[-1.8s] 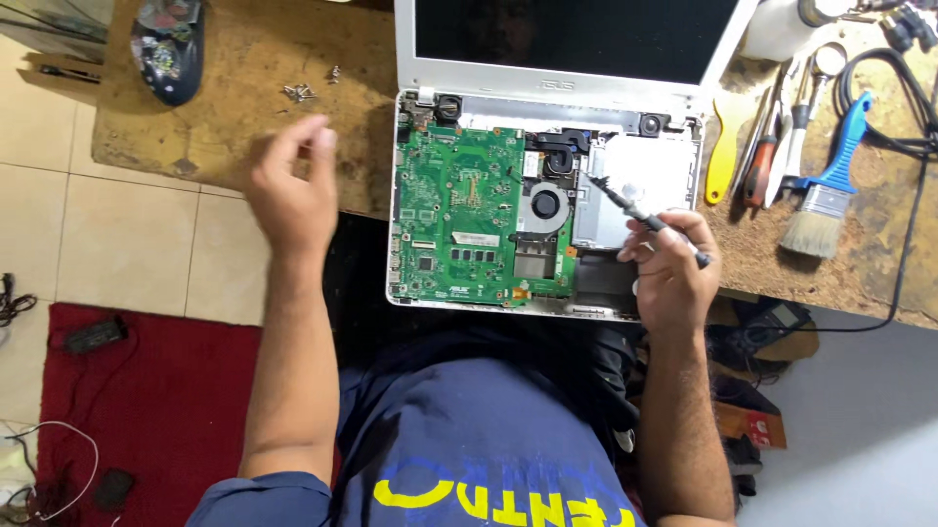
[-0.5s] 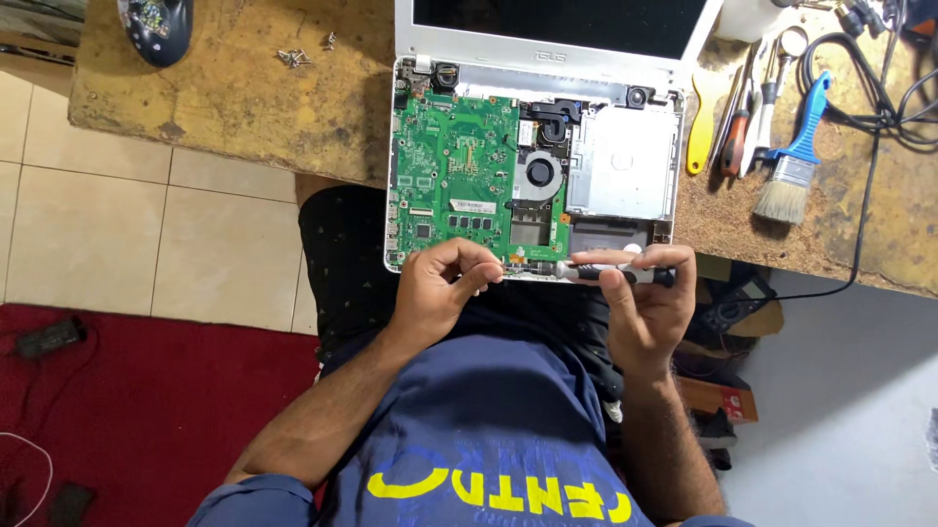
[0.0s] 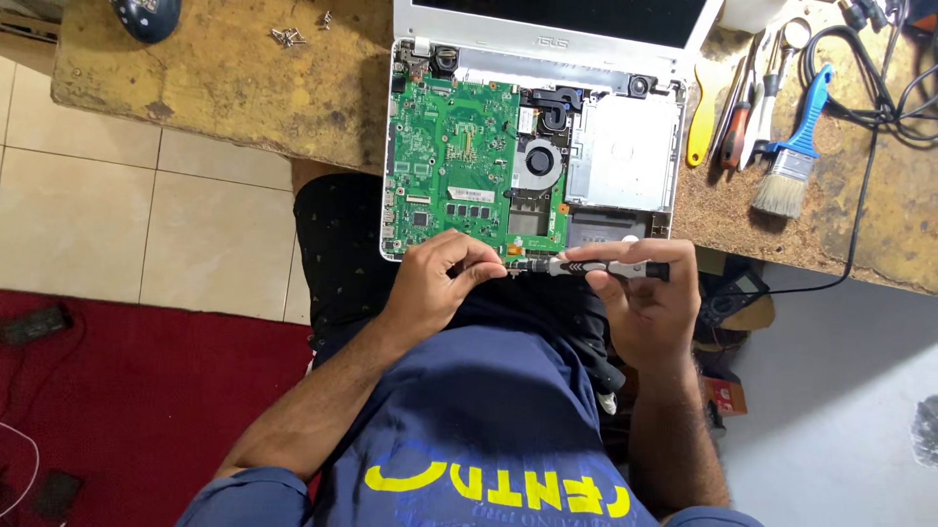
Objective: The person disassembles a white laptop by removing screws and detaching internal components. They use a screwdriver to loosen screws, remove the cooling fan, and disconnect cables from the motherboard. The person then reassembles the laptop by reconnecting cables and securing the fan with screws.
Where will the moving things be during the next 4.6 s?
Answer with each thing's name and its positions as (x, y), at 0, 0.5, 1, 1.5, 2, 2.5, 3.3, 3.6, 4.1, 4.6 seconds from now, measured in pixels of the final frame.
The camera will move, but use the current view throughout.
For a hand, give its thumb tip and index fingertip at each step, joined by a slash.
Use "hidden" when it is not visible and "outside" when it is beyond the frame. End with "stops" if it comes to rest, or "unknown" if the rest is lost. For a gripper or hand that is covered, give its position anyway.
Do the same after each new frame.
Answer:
black and silver precision screwdriver: (598, 268) (567, 256) hidden hidden hidden hidden hidden hidden hidden hidden
left hand: (504, 267)/(497, 263) (497, 275)/(502, 258) (498, 272)/(502, 261) (502, 273)/(504, 247) (541, 283)/(531, 253) (532, 278)/(533, 209) (431, 231)/(459, 280) (463, 227)/(426, 272) (450, 238)/(429, 277) (462, 240)/(435, 272)
right hand: (587, 265)/(625, 255) (542, 262)/(559, 259) (531, 274)/(529, 278) (528, 275)/(520, 255) (539, 267)/(531, 259) (531, 271)/(524, 260) (541, 267)/(505, 245) (526, 272)/(507, 249) (528, 271)/(507, 249) (530, 270)/(524, 253)

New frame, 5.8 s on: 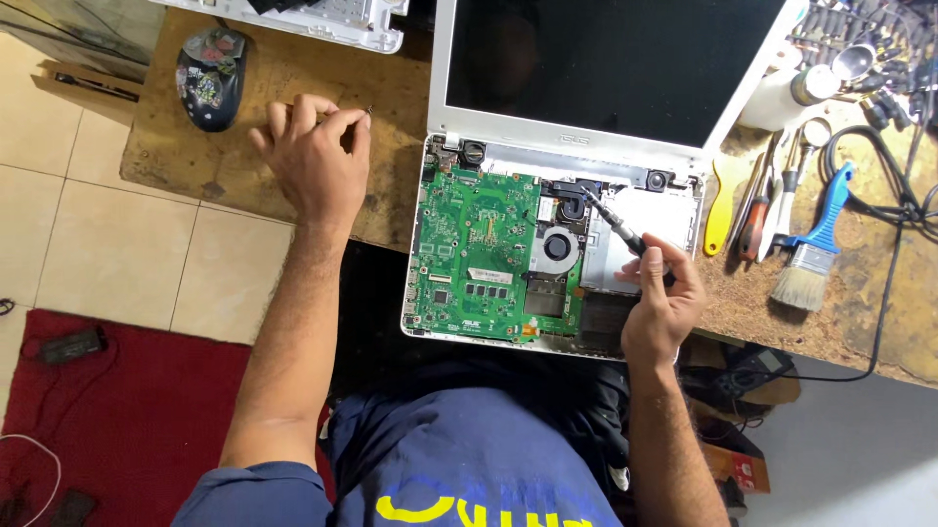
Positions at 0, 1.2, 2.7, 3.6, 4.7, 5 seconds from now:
black and silver precision screwdriver: (624, 234) (575, 222) (451, 129) hidden hidden hidden
left hand: (366, 113)/(361, 117) (489, 229)/(482, 227) (413, 182)/(402, 129) (421, 183)/(413, 137) (359, 103)/(357, 111) (321, 128)/(335, 132)
right hand: (652, 249)/(647, 238) (596, 217)/(618, 209) (439, 140)/(446, 116) (435, 128)/(420, 116) (432, 149)/(435, 122) (439, 158)/(427, 119)

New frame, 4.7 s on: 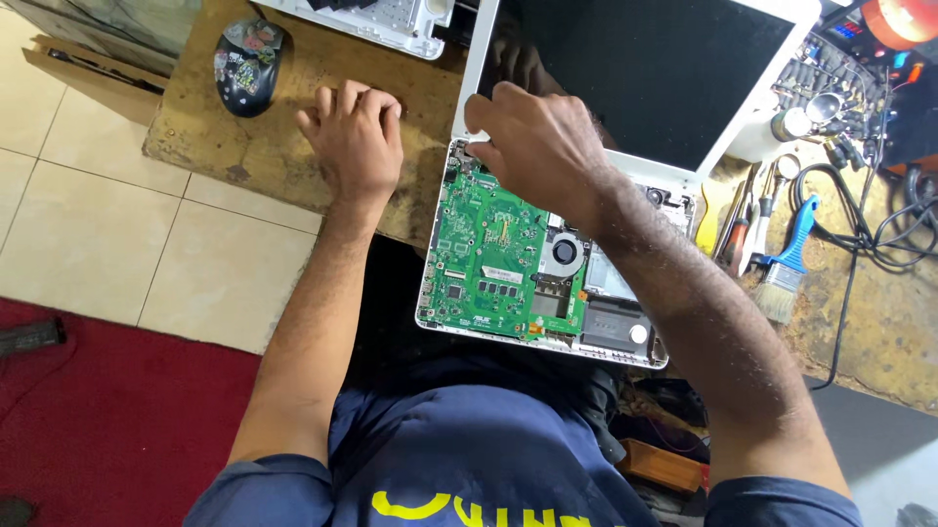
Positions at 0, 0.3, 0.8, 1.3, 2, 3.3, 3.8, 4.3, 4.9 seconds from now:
black and silver precision screwdriver: hidden hidden hidden (495, 127) (559, 144) (497, 138) hidden hidden hidden
left hand: (396, 99)/(393, 106) (370, 115)/(378, 121) (466, 163)/(456, 163) (461, 156)/(461, 155) (475, 166)/(472, 169) (464, 165)/(468, 162) (497, 143)/(492, 120) (495, 142)/(481, 113) (458, 171)/(457, 117)
right hand: (470, 145)/(477, 120) (476, 154)/(471, 117) (474, 144)/(472, 110) (491, 143)/(481, 97) (538, 148)/(578, 123) (474, 149)/(493, 129) (489, 127)/(479, 90) (487, 130)/(474, 107) (483, 134)/(485, 122)

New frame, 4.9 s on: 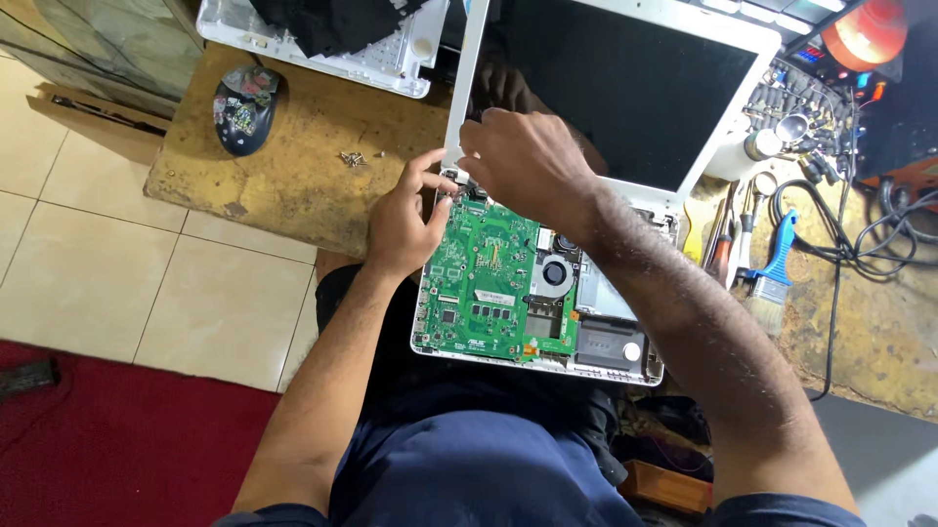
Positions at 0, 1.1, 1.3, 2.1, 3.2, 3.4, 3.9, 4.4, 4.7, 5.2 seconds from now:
black and silver precision screwdriver: hidden hidden hidden (678, 213) (598, 276) (564, 247) (487, 195) stops
left hand: (446, 201)/(443, 151) (457, 196)/(457, 181) (456, 196)/(454, 162) (459, 202)/(473, 180) (473, 195)/(470, 193) (467, 209)/(474, 200) (462, 207)/(467, 199) (461, 207)/(468, 201) (460, 207)/(468, 203) (459, 209)/(464, 209)
right hand: (468, 167)/(469, 155) (471, 154)/(468, 141) (467, 164)/(456, 139) (674, 215)/(639, 230) (581, 281)/(587, 272) (547, 257)/(557, 247) (488, 206)/(495, 195) stops

